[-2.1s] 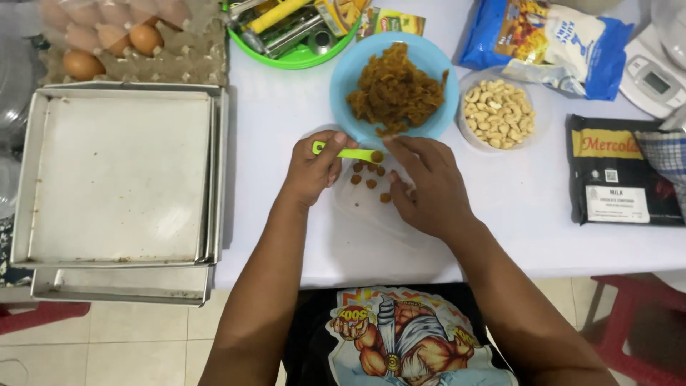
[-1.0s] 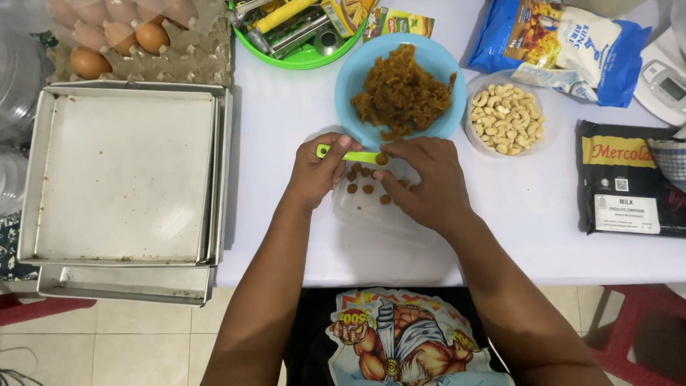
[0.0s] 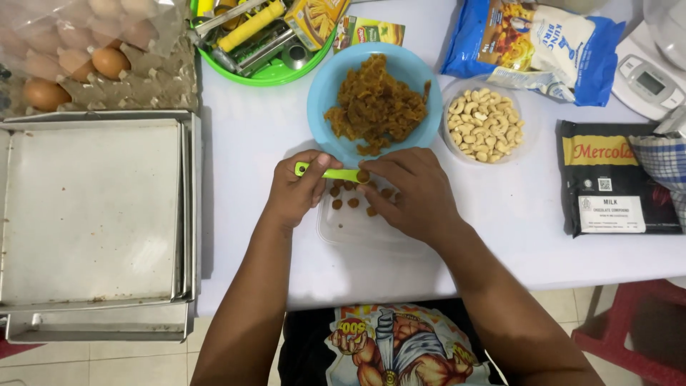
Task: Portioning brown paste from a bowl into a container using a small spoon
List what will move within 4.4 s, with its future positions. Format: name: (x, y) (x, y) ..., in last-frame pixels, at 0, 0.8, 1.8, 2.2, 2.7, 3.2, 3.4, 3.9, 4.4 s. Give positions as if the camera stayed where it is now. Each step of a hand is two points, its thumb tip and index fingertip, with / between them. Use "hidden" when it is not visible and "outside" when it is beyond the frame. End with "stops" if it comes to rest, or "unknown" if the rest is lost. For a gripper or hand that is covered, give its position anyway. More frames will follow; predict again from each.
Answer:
small lime green measuring spoon: (333, 173) (331, 171) (334, 175) (334, 175) (315, 157) (297, 148) stops
small ball of brown paste: (363, 176) (361, 175) (379, 175) (380, 176) (387, 149) hidden hidden hidden hidden
left hand: (324, 156)/(338, 164) (323, 153)/(337, 164) (326, 159)/(338, 168) (326, 158)/(339, 168) (298, 142)/(316, 146) (276, 135)/(298, 138) (277, 135)/(298, 138) (287, 137)/(306, 142) (283, 136)/(302, 140)
right hand: (364, 185)/(363, 166) (362, 182)/(357, 169) (375, 178)/(382, 162) (379, 179)/(381, 168) (386, 153)/(392, 136) (356, 147)/(352, 124) (358, 133)/(356, 116) (415, 154)/(414, 143) (347, 139)/(364, 132)

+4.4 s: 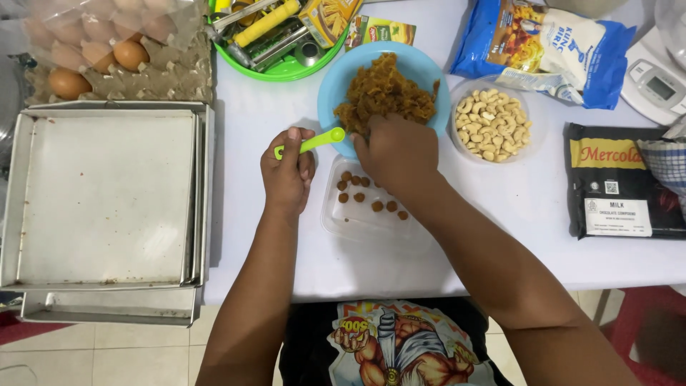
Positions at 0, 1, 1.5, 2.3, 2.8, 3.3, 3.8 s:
small lime green measuring spoon: (311, 144) (313, 144) (312, 143) (317, 144) (314, 145) (303, 136) (325, 136)
small ball of brown paste: hidden hidden (371, 147) (373, 198) (337, 209) stops
left hand: (293, 130)/(312, 134) (296, 129)/(314, 135) (295, 128)/(314, 132) (300, 129)/(317, 134) (298, 130)/(315, 134) (282, 127)/(301, 124) (328, 135)/(326, 130)
right hand: (357, 134)/(373, 128) (348, 142)/(358, 139) (371, 152)/(374, 142) (377, 204)/(372, 194) (337, 214)/(336, 201) (421, 157)/(418, 148) (458, 158)/(445, 160)

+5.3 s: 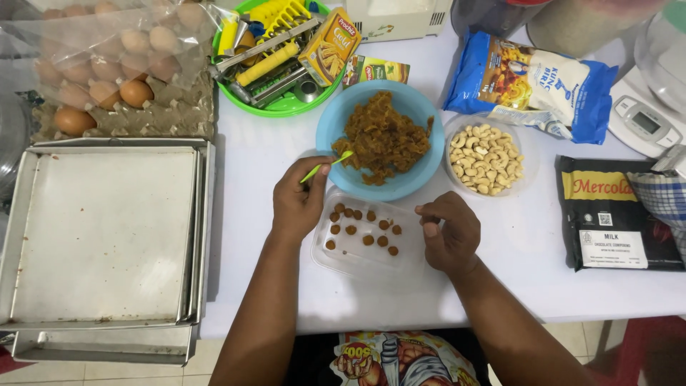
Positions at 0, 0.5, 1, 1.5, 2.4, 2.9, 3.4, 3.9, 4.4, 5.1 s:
small lime green measuring spoon: (327, 166) (336, 177) (341, 158) (341, 176) (349, 180) (333, 167) stops
small ball of brown paste: hidden hidden hidden hidden (368, 179) (362, 172) (360, 162) (364, 161) (363, 165) (361, 168)
left hand: (326, 166)/(332, 159) (342, 178)/(345, 172) (349, 155)/(350, 148) (349, 173)/(348, 168) (357, 181)/(358, 174) (326, 158)/(330, 149) (316, 158)/(322, 150) (322, 162)/(326, 154) stops
right hand: (430, 223)/(416, 211) (433, 219)/(419, 210) (434, 216)/(422, 210) (433, 215)/(422, 210) (433, 213)/(424, 209) (420, 209)/(420, 199) (359, 191)/(376, 139) (364, 173)/(373, 147) (361, 168)/(357, 157) (358, 175)/(357, 154)

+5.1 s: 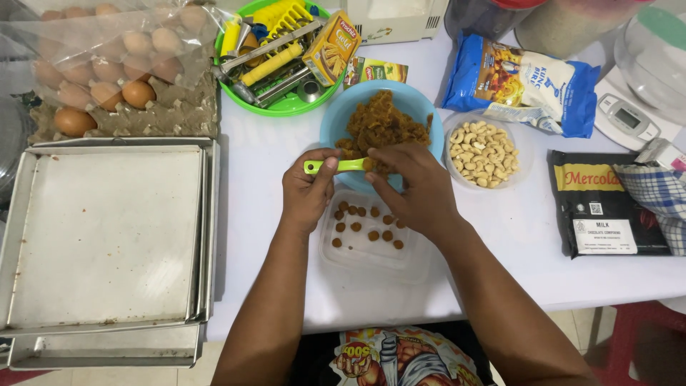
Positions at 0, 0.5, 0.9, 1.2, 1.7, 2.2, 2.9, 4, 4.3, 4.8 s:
right hand: (369, 169)/(368, 148) (373, 167)/(369, 157) (382, 162)/(375, 157) (379, 163)/(368, 151) (372, 169)/(362, 161) (374, 168)/(370, 151) (391, 153)/(383, 145) (377, 160)/(375, 154) (370, 166)/(371, 153) (374, 164)/(368, 158)

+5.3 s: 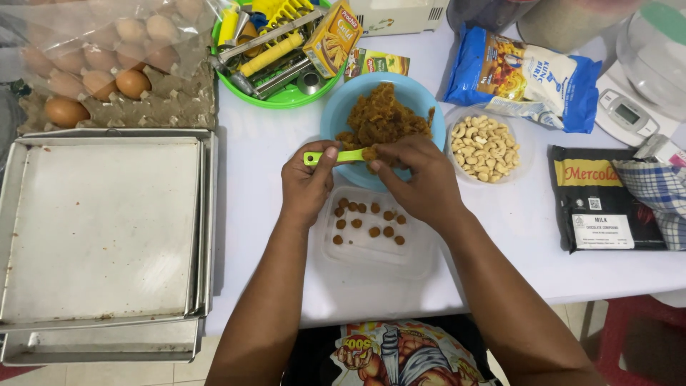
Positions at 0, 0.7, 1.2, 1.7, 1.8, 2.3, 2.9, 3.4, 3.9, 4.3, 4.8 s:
small ball of brown paste: (370, 153) (369, 155) (370, 155) (371, 154) (370, 154) (371, 154) (372, 155) (377, 152) (386, 145) (374, 160) (372, 159)
right hand: (374, 159)/(374, 143) (370, 158)/(369, 138) (371, 161)/(374, 144) (367, 162)/(372, 137) (369, 158)/(374, 141) (371, 158)/(370, 144) (372, 156)/(375, 136) (387, 144)/(379, 134) (390, 147)/(389, 125) (379, 162)/(370, 150) (376, 157)/(368, 150)

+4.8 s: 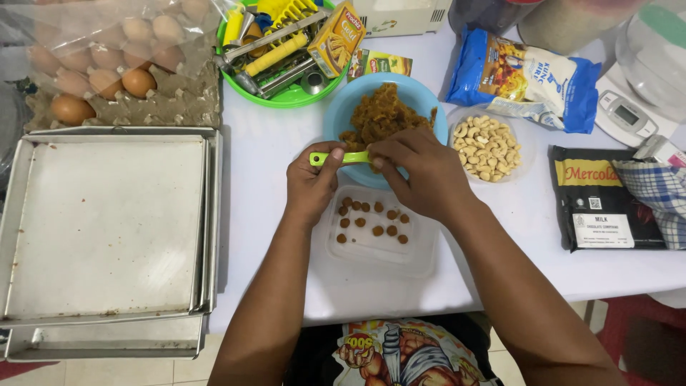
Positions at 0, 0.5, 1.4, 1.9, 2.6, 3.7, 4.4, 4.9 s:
right hand: (378, 155)/(371, 148) (376, 160)/(375, 140) (372, 167)/(373, 141) (383, 161)/(377, 134) (369, 168)/(369, 142) (373, 163)/(371, 135) (377, 166)/(376, 149) (379, 163)/(378, 157)

